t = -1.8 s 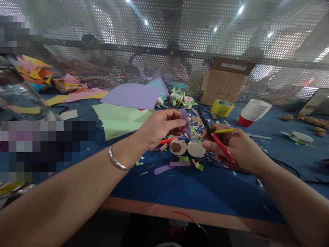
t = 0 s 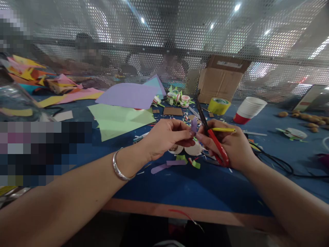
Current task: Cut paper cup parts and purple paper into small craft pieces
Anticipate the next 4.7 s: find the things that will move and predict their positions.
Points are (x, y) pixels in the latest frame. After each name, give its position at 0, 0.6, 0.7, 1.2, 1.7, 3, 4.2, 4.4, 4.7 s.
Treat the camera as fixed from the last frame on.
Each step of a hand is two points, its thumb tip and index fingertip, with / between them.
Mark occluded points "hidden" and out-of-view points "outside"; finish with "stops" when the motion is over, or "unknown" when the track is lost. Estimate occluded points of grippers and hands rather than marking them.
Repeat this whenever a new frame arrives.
wide purple paper strip: (194, 127) (196, 135) (196, 135) (197, 135) (196, 137) (197, 138) (190, 123) (189, 120) (187, 121)
left hand: (195, 133)/(190, 136) (197, 141)/(193, 143) (198, 142)/(193, 143) (202, 143)/(195, 145) (202, 143)/(195, 145) (200, 145)/(196, 147) (190, 125)/(184, 124) (187, 123)/(182, 123) (186, 123)/(181, 123)
right hand: (194, 140)/(199, 134) (195, 137)/(200, 131) (195, 138)/(200, 131) (197, 137)/(200, 132) (196, 141)/(201, 134) (198, 145)/(202, 136) (201, 145)/(204, 135) (201, 149)/(203, 137) (195, 153)/(198, 140)

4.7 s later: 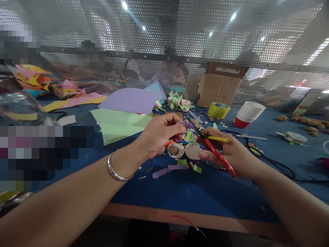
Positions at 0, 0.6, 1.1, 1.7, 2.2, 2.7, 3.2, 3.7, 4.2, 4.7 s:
red and yellow scissors: (211, 145) (212, 147) (212, 146) (219, 137) (222, 137) (217, 141) (212, 146) (214, 147) (214, 147) (219, 141)
wide purple paper strip: (188, 126) (188, 127) (189, 127) (199, 134) (196, 135) (180, 122) (184, 125) (185, 126) (186, 126) (189, 133)
left hand: (187, 128)/(183, 127) (188, 130)/(182, 130) (187, 128)/(181, 130) (196, 134)/(195, 133) (196, 138)/(198, 129) (185, 122)/(178, 112) (189, 128)/(181, 114) (189, 129)/(181, 116) (191, 129)/(178, 117) (195, 136)/(185, 124)
right hand: (197, 157)/(199, 145) (196, 152)/(201, 150) (196, 152)/(204, 152) (202, 139)/(210, 148) (204, 139)/(206, 144) (202, 152)/(203, 144) (200, 159)/(200, 149) (199, 159)/(204, 154) (197, 152)/(210, 154) (198, 144)/(206, 145)

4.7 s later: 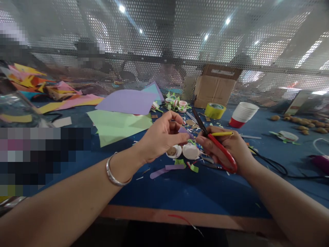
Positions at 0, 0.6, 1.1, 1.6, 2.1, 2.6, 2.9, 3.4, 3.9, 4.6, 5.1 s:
red and yellow scissors: (214, 140) (212, 140) (212, 140) (213, 139) (206, 139) (205, 139) (204, 140) (203, 142) (212, 138) (242, 170) (242, 172)
wide purple paper strip: (186, 132) (190, 129) (180, 118) (178, 121) (178, 123) (176, 123) (177, 126) (184, 132) (191, 146) (190, 180) (190, 180)
left hand: (191, 136)/(181, 124) (196, 132)/(188, 133) (183, 121)/(180, 122) (179, 118)/(179, 121) (180, 119)/(181, 123) (179, 118)/(177, 125) (182, 121)/(180, 127) (190, 129)/(186, 135) (197, 146)/(193, 149) (191, 154)/(188, 160) (173, 139)/(175, 143)
right hand: (194, 143)/(202, 144) (193, 147)/(197, 144) (197, 150)/(199, 147) (195, 156)/(202, 139) (195, 145)/(203, 134) (199, 142)/(203, 131) (202, 142)/(203, 132) (209, 141)/(206, 136) (210, 137)/(214, 136) (237, 168)/(238, 166) (243, 170)/(233, 160)

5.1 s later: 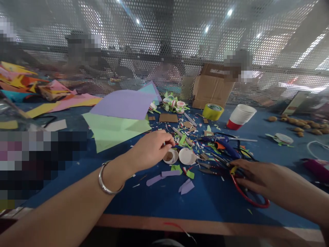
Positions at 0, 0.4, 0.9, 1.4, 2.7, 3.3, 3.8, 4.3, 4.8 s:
brown cardboard disc: (168, 156) (168, 156) (172, 152) (168, 153) (170, 131) (166, 148) (146, 171) stops
red marker pen: (161, 150) (161, 150) (161, 150) (161, 150) (161, 150) (161, 150) (161, 150) (159, 152) (206, 149)
left hand: (170, 146)/(172, 150) (169, 155)/(168, 155) (172, 149)/(173, 149) (168, 149)/(163, 149) (171, 128)/(170, 126) (166, 146)/(166, 147) (152, 150)/(153, 153) (152, 155)/(148, 156) (194, 155)/(192, 152)
right hand: (237, 175)/(229, 164) (239, 173)/(228, 162) (202, 155)/(200, 150) (182, 159)/(181, 159) (223, 142)/(228, 143) (221, 146)/(232, 150) (220, 147)/(230, 149) (221, 148)/(230, 149) (198, 153)/(197, 143)

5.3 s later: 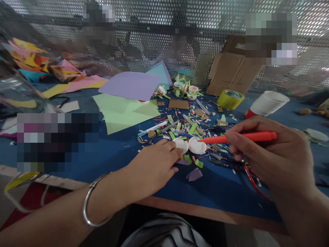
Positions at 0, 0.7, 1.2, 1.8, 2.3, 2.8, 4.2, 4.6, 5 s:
red marker pen: (238, 138) (221, 177) (209, 174) (206, 172) (209, 174) (210, 174) (209, 173) (207, 173) (211, 175)
narrow purple paper strip: (182, 162) (184, 169) (182, 169) (182, 169) (182, 168) (182, 168) (182, 169) (183, 169) (181, 166)
left hand: (176, 167)/(180, 159) (175, 176)/(179, 182) (173, 179)/(185, 173) (174, 182)/(186, 172) (174, 178)/(186, 171) (173, 181)/(186, 172) (174, 181)/(185, 173) (173, 182)/(186, 173) (171, 177)/(185, 171)
right hand: (227, 132)/(230, 138) (215, 172)/(214, 174) (206, 174)/(204, 174) (203, 172)/(202, 173) (207, 173)/(206, 176) (209, 170)/(207, 174) (207, 172)/(205, 174) (205, 172)/(203, 174) unknown

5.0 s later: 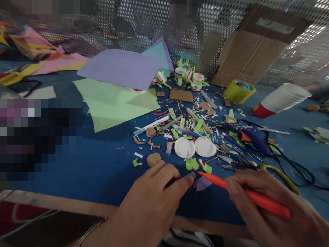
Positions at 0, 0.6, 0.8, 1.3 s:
red marker pen: (235, 196) (243, 200) (240, 199) (234, 197)
narrow purple paper strip: (189, 176) (185, 181) stops
left hand: (177, 190)/(194, 181) (157, 170)/(165, 169) (163, 177)/(167, 178) (166, 182)/(181, 177)

